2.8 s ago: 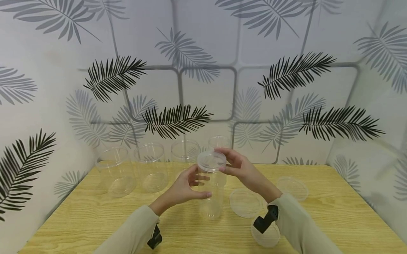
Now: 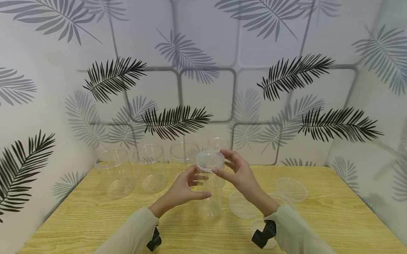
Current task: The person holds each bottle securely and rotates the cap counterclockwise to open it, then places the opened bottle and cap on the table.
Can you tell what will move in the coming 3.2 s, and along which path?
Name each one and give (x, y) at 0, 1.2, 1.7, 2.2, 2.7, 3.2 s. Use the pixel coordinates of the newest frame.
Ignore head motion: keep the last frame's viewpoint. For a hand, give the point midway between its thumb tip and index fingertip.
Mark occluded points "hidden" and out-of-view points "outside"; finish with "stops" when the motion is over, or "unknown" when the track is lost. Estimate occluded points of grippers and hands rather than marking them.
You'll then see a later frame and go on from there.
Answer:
tall narrow clear plastic jar: (210, 189) (212, 193) (208, 189) (205, 185) stops
small translucent screw cap: (210, 161) (215, 157) (233, 148) (254, 148) (258, 168) (260, 174)
right hand: (217, 157) (219, 152) (234, 146) (248, 148) (250, 161) (252, 168)

